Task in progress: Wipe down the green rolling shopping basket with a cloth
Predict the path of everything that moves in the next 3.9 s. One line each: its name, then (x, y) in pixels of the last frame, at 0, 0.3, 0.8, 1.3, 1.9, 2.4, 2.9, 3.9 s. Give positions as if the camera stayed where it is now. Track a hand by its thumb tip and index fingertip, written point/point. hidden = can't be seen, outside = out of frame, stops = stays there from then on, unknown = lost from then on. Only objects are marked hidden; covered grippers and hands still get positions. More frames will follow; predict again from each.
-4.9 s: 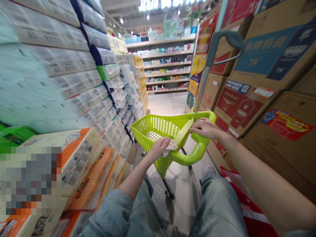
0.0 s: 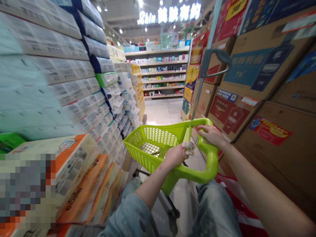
green rolling shopping basket: (167, 146) (171, 143) (166, 141) (165, 140) stops
white patterned cloth: (188, 149) (186, 149) (180, 149) (181, 144) (181, 139) (173, 134) (184, 160) (188, 162)
left hand: (186, 149)/(185, 151) (185, 150)/(183, 156) (179, 150)/(176, 154) unknown
right hand: (200, 131)/(198, 128) (202, 130)/(202, 129) (194, 128)/(194, 127) (191, 128)/(190, 126) (189, 145)/(187, 145) (186, 142)/(179, 133) (187, 142)/(180, 138) (185, 138)/(182, 137)

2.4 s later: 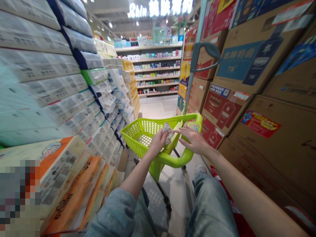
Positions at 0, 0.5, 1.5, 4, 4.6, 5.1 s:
white patterned cloth: (167, 132) (178, 158) (182, 160) (162, 171) (146, 165) (153, 158)
left hand: (168, 135)/(170, 136) (176, 163)/(180, 157) (174, 161)/(178, 153) (162, 169)/(158, 163) (141, 160)/(145, 159) (149, 158)/(150, 158)
right hand: (180, 140)/(173, 131) (181, 139)/(174, 136) (179, 136)/(176, 135) (175, 132)/(175, 133) stops

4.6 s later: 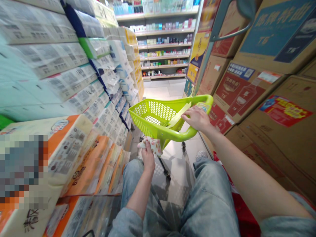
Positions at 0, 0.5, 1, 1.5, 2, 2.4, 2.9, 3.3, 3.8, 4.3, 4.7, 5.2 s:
white patterned cloth: (152, 145) (159, 140) (159, 141) (160, 142) (159, 144) (165, 147) (164, 147) (166, 145) (164, 150) (165, 148) (164, 149) (160, 146)
left hand: (147, 141)/(151, 141) (155, 140)/(156, 139) unknown
right hand: (183, 115)/(182, 117) (182, 116)/(182, 118) (183, 115)/(183, 119) (180, 116)/(181, 121) (182, 116)/(183, 124) (185, 119)/(187, 124) (167, 131)/(173, 134) (168, 132)/(173, 134) (167, 135)/(174, 136) (167, 134)/(175, 136) (167, 135)/(175, 137) (175, 138)/(181, 140)

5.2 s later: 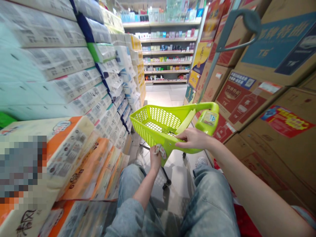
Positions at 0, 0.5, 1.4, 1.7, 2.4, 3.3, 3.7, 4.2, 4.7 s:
green rolling shopping basket: (169, 128) (170, 129) (168, 127) (170, 130) (177, 129) (177, 130) (176, 129) (175, 130) (173, 130)
white patterned cloth: (160, 151) (164, 141) (173, 143) (171, 147) (186, 140) (193, 137) (178, 137) (217, 137) (221, 137)
left hand: (158, 150)/(160, 148) (165, 140)/(162, 139) (165, 127)/(167, 137) (169, 129)/(171, 140) (181, 134)/(181, 139) (173, 134)/(169, 137) (172, 135)/(169, 138) (171, 135)/(168, 139) (169, 134)/(166, 138)
right hand: (177, 144)/(182, 146) (180, 145)/(182, 145) (179, 134)/(178, 136) (172, 140)/(172, 135) (190, 134)/(191, 135) (199, 132)/(205, 132) (182, 137)/(182, 135) (222, 140)/(222, 134) (222, 141)/(221, 136)

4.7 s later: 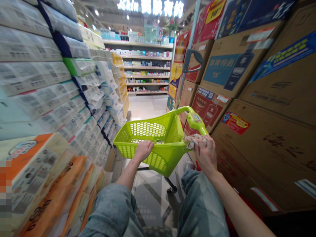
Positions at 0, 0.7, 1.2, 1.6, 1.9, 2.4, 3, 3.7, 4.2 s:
green rolling shopping basket: (157, 138) (157, 139) (158, 136) (159, 137) (159, 137) (160, 135) (160, 136) (161, 133) (161, 133)
white patterned cloth: (195, 140) (181, 138) (173, 139) (163, 141) (162, 142) (158, 141) (173, 141) (175, 135) (172, 143)
left hand: (153, 143)/(151, 148) (154, 143)/(151, 147) (156, 141)/(154, 145) (156, 142)/(154, 145) (156, 142)/(154, 145) (155, 141)/(155, 143) (157, 143)/(155, 145) (161, 140)/(158, 141) (161, 140)/(158, 142)
right hand: (196, 143)/(195, 140) (184, 138)/(188, 139) (175, 142)/(176, 137) (169, 142)/(169, 142) (167, 141)/(168, 142) (160, 141)/(161, 142) (177, 142)/(177, 139) (179, 138)/(176, 133) (178, 151)/(174, 141)

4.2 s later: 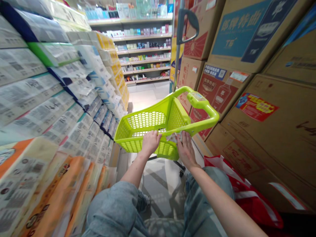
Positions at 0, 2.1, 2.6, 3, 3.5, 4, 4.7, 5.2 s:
green rolling shopping basket: (161, 126) (153, 132) (151, 133) (152, 133) (152, 134) (151, 135) stops
white patterned cloth: (174, 138) (172, 139) (173, 140) (175, 143) (177, 145) (164, 151) (178, 135) (174, 138)
left hand: (161, 135)/(157, 136) (165, 139)/(163, 141) (168, 139)/(163, 141) (169, 139)/(164, 142) (169, 138)/(164, 143) (166, 135)/(165, 141) (164, 133)/(168, 137) (154, 139)/(164, 149)
right hand: (181, 146)/(176, 135) (166, 145)/(166, 140) (168, 146)/(166, 142) unknown

